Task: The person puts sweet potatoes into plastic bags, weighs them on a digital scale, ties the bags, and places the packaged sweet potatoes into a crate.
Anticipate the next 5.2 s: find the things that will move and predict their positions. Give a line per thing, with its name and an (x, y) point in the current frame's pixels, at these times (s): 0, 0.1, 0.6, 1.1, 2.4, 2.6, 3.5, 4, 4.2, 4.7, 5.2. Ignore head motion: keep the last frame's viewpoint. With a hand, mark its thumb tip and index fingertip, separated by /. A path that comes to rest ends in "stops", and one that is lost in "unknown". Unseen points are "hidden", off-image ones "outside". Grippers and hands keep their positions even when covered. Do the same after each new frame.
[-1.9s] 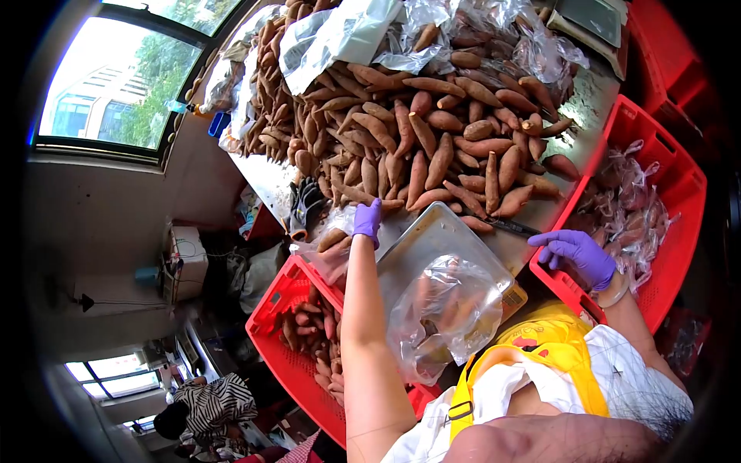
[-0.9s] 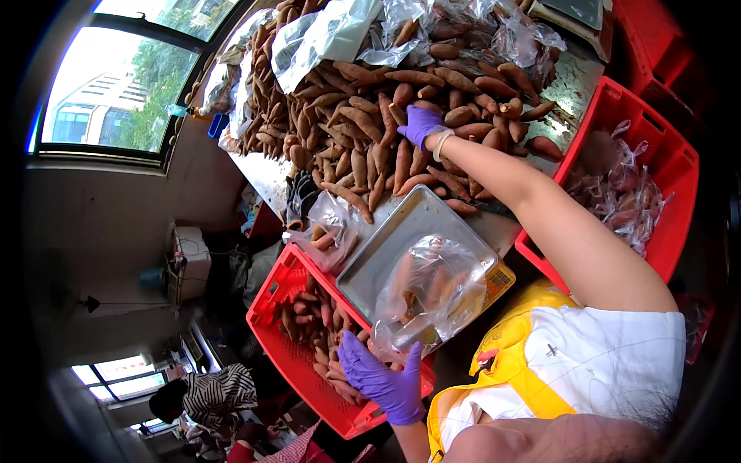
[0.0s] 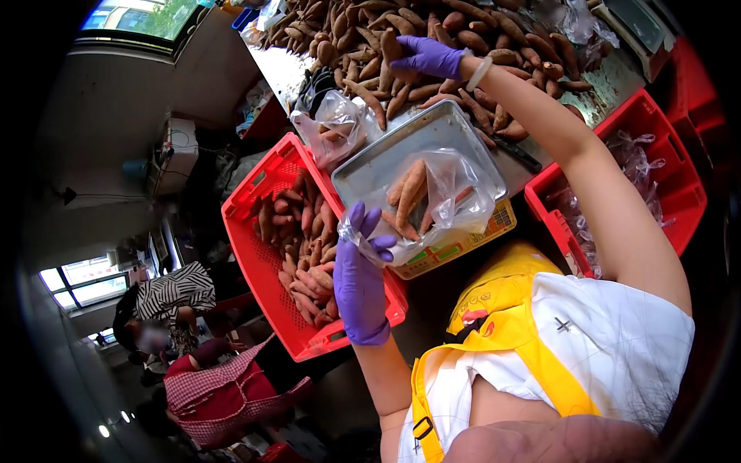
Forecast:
clear plastic bag of sweet potatoes: (426, 199) (426, 203) (413, 214) (417, 227) (498, 220) (479, 226) (463, 231) (446, 237) (450, 243) (439, 240) (459, 260)
brown tapered sweet potato: (393, 52) (375, 73) (426, 202) (434, 220) hidden hidden hidden hidden hidden hidden hidden
left hand: (347, 239)/(358, 209) (340, 235)/(353, 205) (349, 242)/(347, 213) (346, 286)/(325, 266) (390, 280)/(392, 233) (386, 272)/(387, 230) (407, 222)/(407, 216) (388, 231)/(390, 226) (362, 232)/(368, 222) (368, 227)/(371, 194) (419, 222)/(412, 184)
right hand: (390, 67)/(384, 55) (380, 87)/(361, 74) (429, 196)/(414, 180) (458, 225)/(439, 205) (430, 218)/(421, 180) (493, 159)/(507, 112) (409, 223)/(411, 215) (455, 217)/(455, 208) (456, 214)/(457, 210) (417, 210)/(400, 191) (428, 209)/(427, 208)

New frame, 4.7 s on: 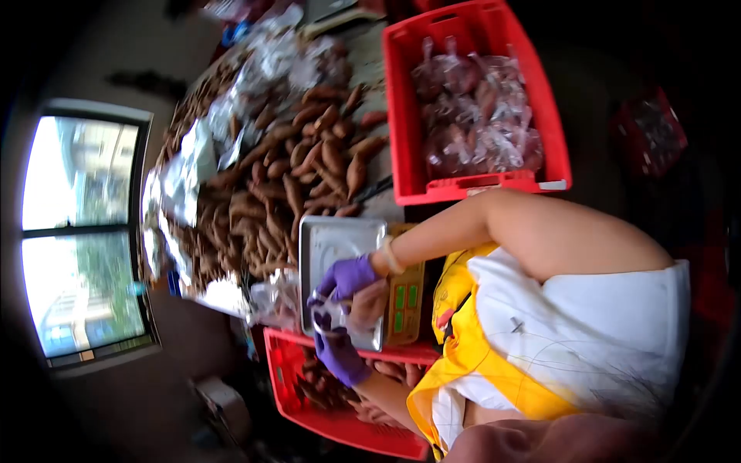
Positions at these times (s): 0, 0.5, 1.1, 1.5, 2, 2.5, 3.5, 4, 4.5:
clear plastic bag of sweet potatoes: (361, 306) (378, 304) (400, 229) (482, 62) (458, 59) (457, 59) hidden hidden hidden
clear plastic bag of sweet potatoes: hidden (323, 62) (323, 62) (323, 62) (323, 62) (316, 63) (346, 278) (346, 294) (351, 293)
left hand: (326, 341)/(310, 323) (327, 313)/(308, 298) (386, 228)/(309, 191) (365, 275)/(352, 260) (368, 274)/(360, 263) (381, 309)/(367, 297) (330, 314)/(314, 324) (321, 354)/(308, 360) (331, 320)/(309, 331)
right hand: (333, 305)/(316, 305) (331, 300)/(334, 299) (380, 238)/(377, 215) (479, 53)/(482, 58) (444, 68)/(446, 66) (288, 64)/(293, 57) (271, 263)/(272, 252) (319, 270)/(317, 265) (326, 294)/(321, 281)

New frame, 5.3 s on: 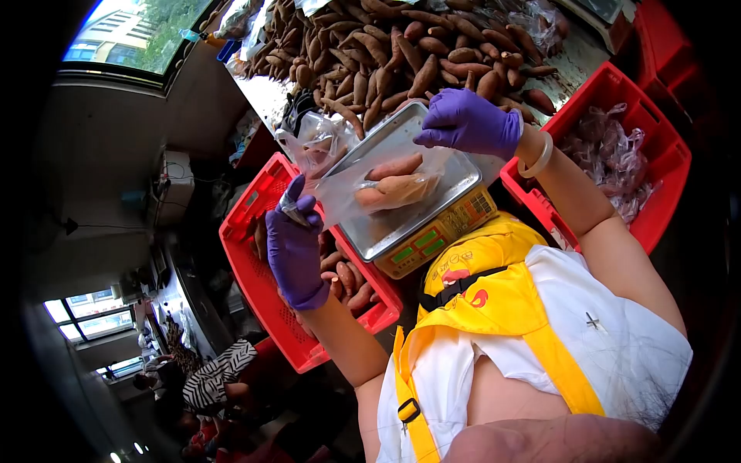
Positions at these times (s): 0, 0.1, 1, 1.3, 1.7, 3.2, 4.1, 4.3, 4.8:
clear plastic bag of sweet potatoes: (391, 185) (390, 188) (393, 192) (393, 196) (400, 201) (403, 194) (406, 193) (409, 187) (401, 195)
left hand: (271, 207)/(300, 181) (294, 212)/(308, 192) (363, 232)/(310, 224) (340, 246)/(350, 234) (318, 270)/(334, 225) (339, 245)/(335, 217) (336, 244)/(338, 230) (355, 246)/(356, 217) (376, 251)/(373, 218)
right hand: (420, 146)/(432, 137) (415, 144)/(428, 136) (401, 192)/(401, 181) (411, 187)/(413, 175) (448, 186)/(447, 179) (440, 212)/(422, 206) (450, 58)/(456, 49) (449, 54)/(454, 50) (442, 34)/(443, 15)

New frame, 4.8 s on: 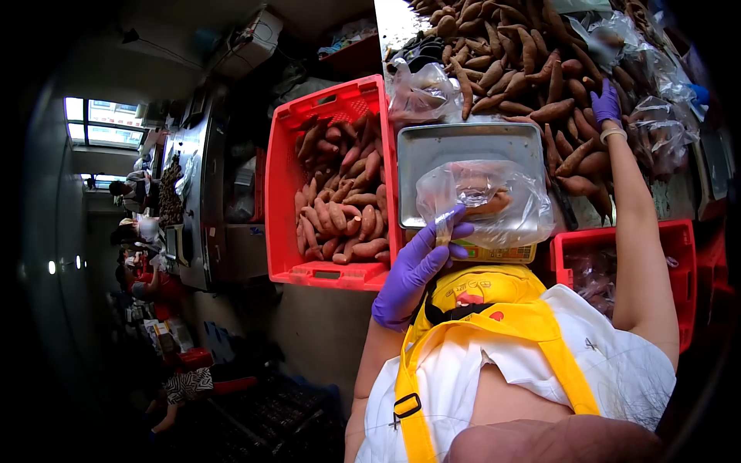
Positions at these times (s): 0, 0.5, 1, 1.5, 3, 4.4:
clear plastic bag of sweet potatoes: (483, 203) (486, 201) (480, 208) (466, 200) (464, 203) (444, 212)
pair of slender reddish sweet potatoes: hidden (588, 68) (464, 193) (468, 185) (459, 181) hidden
left hand: (452, 251)/(458, 213) (450, 248)/(455, 212) (400, 197)/(414, 165) (407, 218)/(403, 194) (415, 228)/(423, 191) (390, 227)/(408, 207)
right hand: (593, 89)/(605, 76) (585, 74)/(582, 83) (475, 215)/(467, 191) (509, 196)/(505, 179) (474, 187)/(481, 178) (472, 200)/(485, 193)

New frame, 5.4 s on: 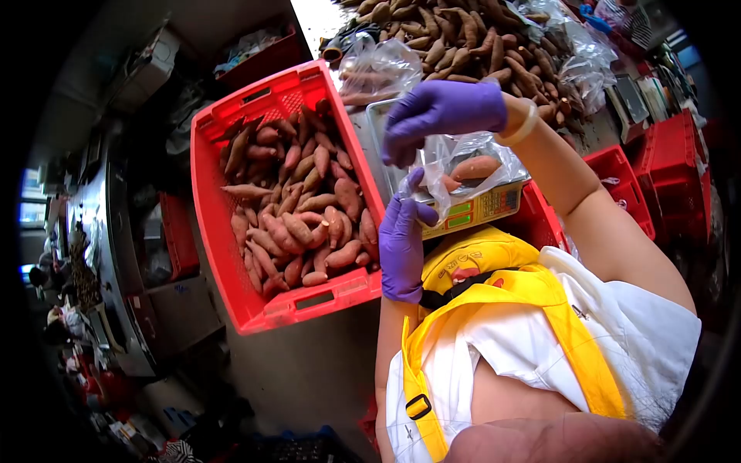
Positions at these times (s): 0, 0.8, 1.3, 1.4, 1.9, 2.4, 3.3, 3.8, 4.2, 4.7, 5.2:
clear plastic bag of sweet potatoes: (469, 168) (434, 170) (439, 164) (443, 164) (445, 173) (446, 171) (260, 237) (249, 175) (285, 168) stops
clear plastic bag of sweet potatoes: (586, 75) (586, 75) (586, 75) (586, 75) (586, 75) (586, 75) (586, 75) (586, 75) (587, 87) (629, 86) (494, 127)
large reddish sweet potato: hidden (478, 149) (448, 147) (460, 145) hidden hidden hidden hidden hidden hidden hidden
plump reddish sweet potato: (475, 169) hidden hidden hidden (451, 162) (447, 168) hidden hidden hidden hidden hidden
left hand: (409, 201)/(417, 178) (406, 164)/(404, 142) (460, 178)/(448, 149) (444, 171)/(432, 142) (426, 179)/(415, 155) (431, 184)/(415, 149) (240, 267)/(224, 242) (333, 138)/(309, 117) (366, 183)/(339, 164) (461, 140)/(437, 111) (434, 183)/(391, 155)
right hand: (392, 143)/(384, 156) (495, 148)/(478, 138) (454, 149)/(448, 141) (465, 153)/(455, 140) (446, 159)/(442, 154) (454, 181)/(448, 168) (497, 112)/(480, 114) (589, 91)/(596, 98) (577, 62)/(575, 61) (632, 21)/(624, 34) (525, 122)/(525, 124)

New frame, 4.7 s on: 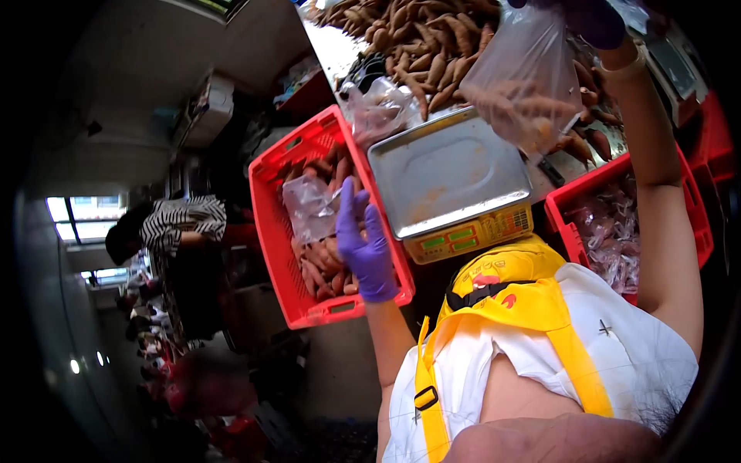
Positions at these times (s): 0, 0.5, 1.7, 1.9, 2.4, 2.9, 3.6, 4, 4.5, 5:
clear plastic bag of sweet potatoes: (523, 93) (433, 172) (451, 180) (449, 165) (449, 174) (451, 186) (458, 183) (463, 184) (458, 172) (458, 172)
short sweet potato with cut end: hidden hidden hidden hidden hidden hidden (481, 171) (486, 136) (432, 81) hidden
left hand: (372, 206)/(350, 185) (404, 222)/(362, 204) (376, 200)/(371, 192) (470, 178)/(470, 162) (397, 210)/(368, 177) (407, 213)/(401, 181) (426, 206)/(424, 175) (415, 208)/(410, 178) (410, 226)/(377, 195) (404, 234)/(366, 211)
right hand: outside (471, 156)/(478, 154) (526, 172)/(514, 170) (503, 176)/(493, 161) (471, 226)/(455, 195) (484, 179)/(478, 171) (486, 183)/(475, 161) (493, 138)/(474, 138) (424, 76)/(422, 86) (406, 75)/(409, 67)

